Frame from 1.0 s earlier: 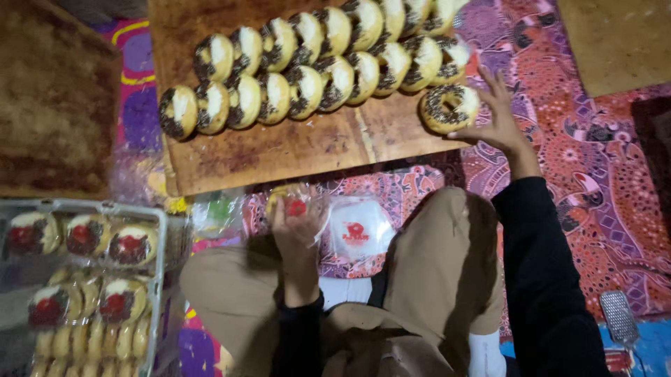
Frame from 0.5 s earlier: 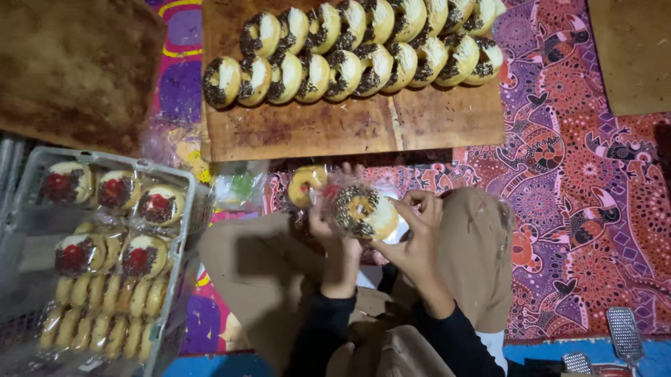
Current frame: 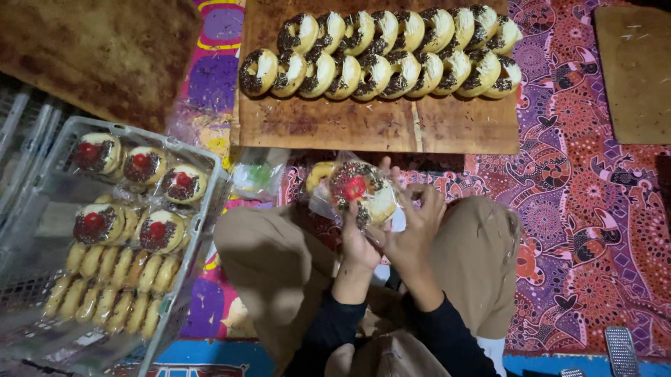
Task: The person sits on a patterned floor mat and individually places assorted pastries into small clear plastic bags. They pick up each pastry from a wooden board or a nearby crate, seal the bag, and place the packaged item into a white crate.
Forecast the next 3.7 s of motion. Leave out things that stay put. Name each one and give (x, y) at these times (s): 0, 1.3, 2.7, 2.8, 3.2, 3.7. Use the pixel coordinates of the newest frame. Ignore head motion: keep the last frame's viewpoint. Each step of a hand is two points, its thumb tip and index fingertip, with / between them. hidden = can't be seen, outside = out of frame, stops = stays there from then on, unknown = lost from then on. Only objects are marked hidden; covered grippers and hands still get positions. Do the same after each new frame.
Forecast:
chocolate sprinkle and cream donut: (366, 196) (356, 257) (303, 229) (309, 208) (311, 182) (229, 254)
clear plastic bag with red logo: (356, 191) (356, 257) (303, 229) (309, 208) (311, 182) (229, 254)
bagged golden donut: (321, 178) (321, 178) (321, 178) (321, 178) (296, 204) (257, 244)
left hand: (350, 200)/(375, 163) (339, 253)/(346, 244) (285, 233)/(279, 234) (295, 223)/(287, 219) (278, 230)/(262, 220) (241, 243)/(184, 224)
right hand: (362, 224)/(393, 180) (433, 212)/(429, 184) (305, 259)/(300, 211) (305, 231)/(293, 188) (315, 199)/(296, 162) (262, 242)/(249, 218)

